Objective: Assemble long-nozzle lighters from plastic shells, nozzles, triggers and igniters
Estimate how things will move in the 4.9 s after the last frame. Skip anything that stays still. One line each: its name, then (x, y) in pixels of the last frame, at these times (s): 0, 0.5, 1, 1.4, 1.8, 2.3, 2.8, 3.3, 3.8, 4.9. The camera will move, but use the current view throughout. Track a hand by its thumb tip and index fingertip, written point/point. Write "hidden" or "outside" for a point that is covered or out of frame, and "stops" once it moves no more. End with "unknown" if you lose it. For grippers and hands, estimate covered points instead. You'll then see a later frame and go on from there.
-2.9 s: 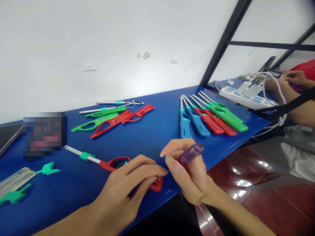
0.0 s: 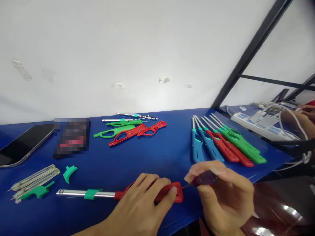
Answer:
small purple-handled screwdriver: (197, 181) (194, 173) (191, 171) (189, 170) (190, 174) (190, 171) (189, 168) (188, 175) (190, 176) (193, 173)
left hand: (170, 209)/(177, 192) (168, 210)/(174, 188) (175, 215)/(175, 185) (176, 218)/(174, 187) (173, 207)/(175, 187) (172, 205)/(174, 187) (166, 199)/(173, 189) (169, 206)/(174, 188) (158, 200)/(176, 189) (159, 197)/(177, 191)
right hand: (201, 181)/(218, 173) (195, 175)/(204, 164) (187, 184)/(184, 175) (192, 169)/(187, 156) (194, 171)/(187, 164) (187, 168)/(187, 160) (194, 165)/(185, 157) (189, 168)/(187, 160) (194, 171)/(184, 161) (194, 168)/(188, 156)

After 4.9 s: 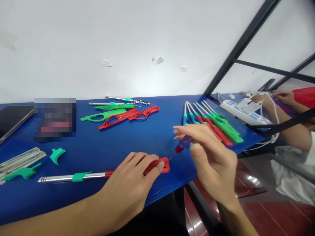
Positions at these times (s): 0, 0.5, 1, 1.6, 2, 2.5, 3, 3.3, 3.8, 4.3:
red long-nozzle lighter: (121, 172) (120, 172) (121, 171) (121, 170) (121, 171) (122, 168) (129, 150) (134, 154) (141, 154) (155, 139)
small purple-handled screwdriver: (179, 149) (178, 154) (178, 155) (179, 155) (186, 129) (159, 129) stops
left hand: (149, 172)/(165, 166) (149, 173)/(164, 166) (149, 173)/(165, 166) (147, 175)/(164, 165) (149, 176)/(164, 166) (146, 166)/(156, 163) (136, 153)/(138, 153) (141, 156)/(138, 159) (140, 159)/(144, 154) (105, 116)/(117, 117)
right hand: (181, 144)/(176, 133) (184, 148)/(172, 140) (182, 151)/(173, 146) (178, 153)/(179, 149) (192, 133)/(195, 133) (157, 155)/(153, 146) (158, 154)/(155, 151) (156, 162)/(153, 152) (158, 169)/(153, 146) (168, 155)/(160, 139)

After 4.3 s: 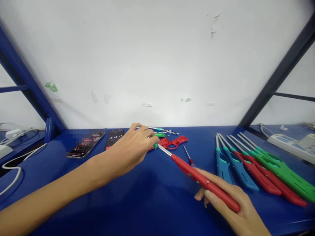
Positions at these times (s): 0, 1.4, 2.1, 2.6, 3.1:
red long-nozzle lighter: (190, 170) (183, 177) (183, 178) (180, 179) (184, 184)
left hand: (152, 144)/(158, 146) (167, 165)/(166, 167) (164, 172)/(162, 179) (162, 170)/(162, 177) (164, 174)/(170, 172)
right hand: (205, 192)/(194, 172) (200, 197)/(190, 176) (200, 197)/(189, 177) (198, 198)/(186, 177) (199, 205)/(190, 179)

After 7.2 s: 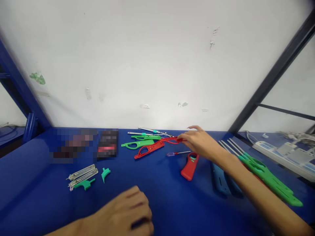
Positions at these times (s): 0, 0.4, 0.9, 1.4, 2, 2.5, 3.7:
red lighter shell half: (173, 140) (154, 190) (155, 188) (158, 192) stops
metal nozzle with green collar and wires: (155, 131) (155, 131) (155, 131) (155, 131) (155, 131) (157, 131) (162, 124)
left hand: (143, 225)/(152, 233) (122, 173)/(131, 180) (133, 201)/(130, 196) (132, 193)/(135, 190) (137, 199)/(133, 196) (135, 199)/(133, 194) (134, 195)/(135, 192)
right hand: (181, 142)/(178, 141) (167, 193)/(159, 193) (158, 152)/(153, 149) (170, 140)/(167, 132) (168, 139)/(169, 134) (170, 137)/(171, 133) (187, 120)/(189, 118)

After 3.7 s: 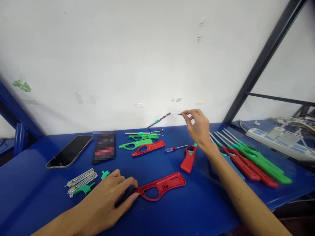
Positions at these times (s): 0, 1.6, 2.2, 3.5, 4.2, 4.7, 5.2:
metal nozzle with green collar and wires: (158, 121) (169, 116) (142, 151) (145, 166) (148, 169) (148, 170) (147, 168)
right hand: (182, 115)/(183, 113) (192, 111)/(193, 108) (182, 151)/(178, 150) (169, 161)/(167, 163) (161, 170)/(158, 167) (164, 166)/(162, 168) (160, 171)/(159, 171)

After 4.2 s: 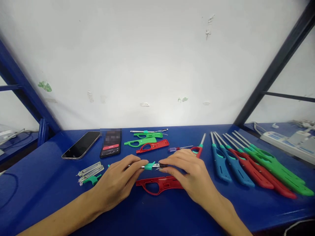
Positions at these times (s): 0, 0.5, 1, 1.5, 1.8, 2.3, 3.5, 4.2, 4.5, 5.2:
metal nozzle with green collar and wires: (149, 166) (148, 166) (148, 164) (143, 163) (146, 165) (146, 166) (142, 169) (141, 171) (141, 171) (146, 174)
left hand: (139, 169)/(148, 162) (139, 169)/(147, 163) (139, 167)/(146, 160) (140, 167)/(146, 156) (141, 171)/(153, 159) (139, 171)/(151, 160) (126, 173)/(155, 170) (127, 177)/(154, 170) (127, 175)/(151, 171) (141, 178)/(151, 167)
right hand: (162, 167)/(159, 165) (165, 164)/(163, 166) (161, 168)/(160, 169) (169, 162)/(165, 164) (168, 164)/(165, 167) (168, 162)/(165, 155) (168, 163)/(165, 164) (166, 165)/(165, 169) (166, 165)/(165, 169) (165, 170)/(161, 170)

